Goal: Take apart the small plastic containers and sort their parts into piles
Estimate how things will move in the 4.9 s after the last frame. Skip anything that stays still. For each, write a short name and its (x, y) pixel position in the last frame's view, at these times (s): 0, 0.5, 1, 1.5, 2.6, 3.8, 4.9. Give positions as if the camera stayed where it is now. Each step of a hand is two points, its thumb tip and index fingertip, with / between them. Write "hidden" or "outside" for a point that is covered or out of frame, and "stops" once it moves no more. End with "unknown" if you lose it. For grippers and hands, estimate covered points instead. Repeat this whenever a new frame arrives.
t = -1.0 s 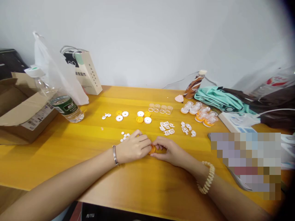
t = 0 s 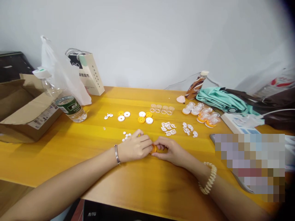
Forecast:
orange plastic disc: (154, 149) (152, 149) (151, 148) (152, 148) (131, 120) (125, 120) (125, 120)
small white round piece: hidden hidden hidden hidden (151, 149) hidden (111, 115)
orange container base: (210, 124) (210, 124) (210, 124) (210, 124) (210, 124) (207, 124) (151, 149)
clear plastic dome cap: (216, 120) (216, 120) (216, 120) (216, 120) (216, 120) (213, 119) (155, 145)
left hand: (151, 147)/(148, 148) (150, 144)/(150, 144) (125, 126)/(124, 127) (104, 129)/(102, 130) (130, 123)/(130, 125) (149, 149)/(153, 149) (114, 115)/(115, 113)
right hand: (153, 153)/(155, 150) (153, 154)/(153, 150) (153, 153)/(152, 148) (153, 153)/(153, 147) (159, 140)/(156, 132) (209, 121)/(214, 114) (155, 148)/(153, 139)

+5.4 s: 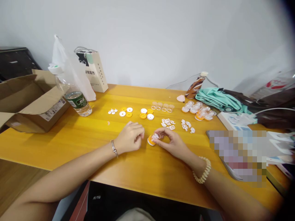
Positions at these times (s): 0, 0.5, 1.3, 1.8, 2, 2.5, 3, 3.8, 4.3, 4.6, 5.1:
orange container base: (152, 141) (156, 136) (152, 148) (152, 144) (152, 144) (153, 146) (154, 147) (154, 146) (154, 146) (153, 146) (153, 143)
clear plastic dome cap: (156, 136) (161, 133) (160, 147) (158, 141) (157, 141) (157, 144) (158, 145) (155, 141) (154, 142) (153, 142) (153, 138)
left hand: (138, 137)/(140, 139) (148, 137)/(144, 138) (158, 154)/(151, 153) (157, 150)/(153, 147) (157, 150)/(156, 145) (156, 153)/(158, 146) (156, 154)/(159, 146) (154, 154)/(155, 144) (154, 146)/(163, 139) (154, 145)/(163, 137) (152, 141)/(161, 134)
right hand: (155, 140)/(155, 135) (160, 134)/(161, 130) (157, 147)/(157, 145) (157, 145)/(157, 134) (157, 144)/(157, 136) (156, 147)/(155, 136) (155, 149)/(155, 134) (154, 154)/(154, 144) (153, 148)/(153, 144) (153, 146)/(152, 143) (153, 146)/(152, 141)

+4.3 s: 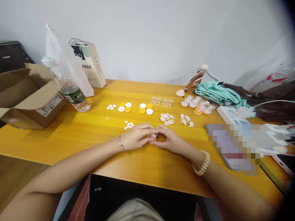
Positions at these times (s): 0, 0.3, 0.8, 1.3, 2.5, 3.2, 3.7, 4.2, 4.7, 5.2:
clear plastic dome cap: (153, 135) (152, 136) (152, 131) (145, 94) (150, 99) stops
left hand: (153, 139)/(162, 132) (153, 138)/(162, 130) (151, 134)/(160, 127) (145, 98)/(146, 90) (154, 136)/(157, 133) (152, 136)/(156, 136) (154, 139)/(155, 140) (154, 139)/(155, 139) stops

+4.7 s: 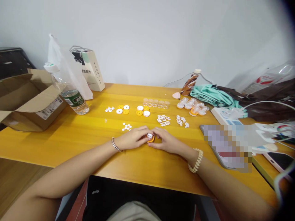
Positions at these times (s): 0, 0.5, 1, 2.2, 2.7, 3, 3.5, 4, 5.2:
white figure holder stem: (150, 136) (150, 138) (149, 133) (144, 128) (152, 136) (153, 136) (150, 132) (151, 134) (149, 130)
white printed cartoon plate: (150, 136) (150, 138) (149, 133) (145, 128) (152, 136) (153, 136) (151, 132) (151, 134) (151, 130)
left hand: (150, 138)/(152, 140) (148, 138)/(151, 138) (149, 135)/(152, 134) (148, 131)/(146, 127) (152, 141)/(156, 132) (152, 141)/(155, 133) (149, 136)/(151, 132) (147, 135)/(149, 135) (149, 132)/(149, 128)
right hand: (149, 144)/(150, 139) (147, 143)/(150, 141) (148, 139)/(146, 136) (149, 143)/(147, 134) (153, 137)/(148, 137) (153, 137)/(148, 139) (153, 135)/(150, 132) (153, 135)/(148, 133) (154, 133)/(153, 126)

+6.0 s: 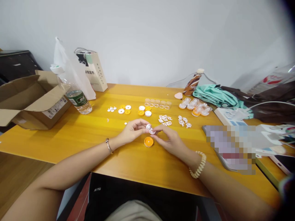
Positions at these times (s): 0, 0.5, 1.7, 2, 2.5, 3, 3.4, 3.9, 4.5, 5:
white figure holder stem: (148, 127) (149, 129) (146, 125) (147, 126) (149, 128) (149, 129) (150, 130) (151, 128) (152, 132) (154, 134)
white printed cartoon plate: (152, 131) (153, 134) (165, 123) (165, 125) hidden hidden hidden hidden hidden hidden
white printed cartoon plate: hidden (149, 129) (146, 125) (147, 126) (149, 128) (149, 128) (150, 129) (151, 128) (152, 133) (154, 134)
left hand: (149, 131)/(149, 127) (150, 133)/(150, 130) (148, 129)/(147, 125) (148, 130)/(148, 126) (149, 131)/(151, 128) (149, 130)/(151, 129) (150, 132)/(152, 130) (153, 133)/(153, 129) (149, 135)/(152, 131) (149, 136)/(153, 131)
right hand: (154, 136)/(152, 132) (153, 135)/(155, 137) (164, 122)/(164, 122) (165, 120)/(164, 121) (156, 133)/(153, 134) (153, 136)/(150, 137) (150, 136)/(150, 138) (152, 133)/(152, 135) (153, 132)/(150, 133) (154, 133)/(150, 133)

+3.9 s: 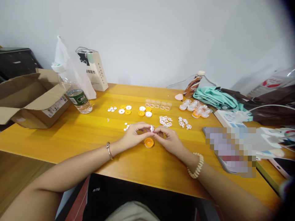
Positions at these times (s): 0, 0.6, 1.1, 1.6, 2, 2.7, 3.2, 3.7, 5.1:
white figure holder stem: (152, 129) (152, 133) (154, 134) (153, 132) (152, 129) (152, 130) (152, 131) (151, 130) (140, 117)
white printed cartoon plate: (152, 129) (153, 134) (154, 134) (154, 132) (153, 130) (154, 134) (154, 135) (154, 134) (167, 124)
left hand: (153, 134)/(154, 130) (149, 136)/(153, 132) (150, 137)/(154, 132) (151, 135)/(155, 131) (152, 134)/(154, 130) (152, 134)/(155, 131) (152, 136)/(155, 133) (152, 134)/(154, 132) (144, 122)/(143, 120)
right hand: (153, 133)/(153, 135) (154, 133)/(150, 134) (154, 134)/(150, 134) (158, 128)/(155, 133) (156, 134)/(155, 130) (154, 138)/(157, 137) (154, 138)/(158, 138) (154, 137)/(156, 137) (167, 124)/(167, 124)

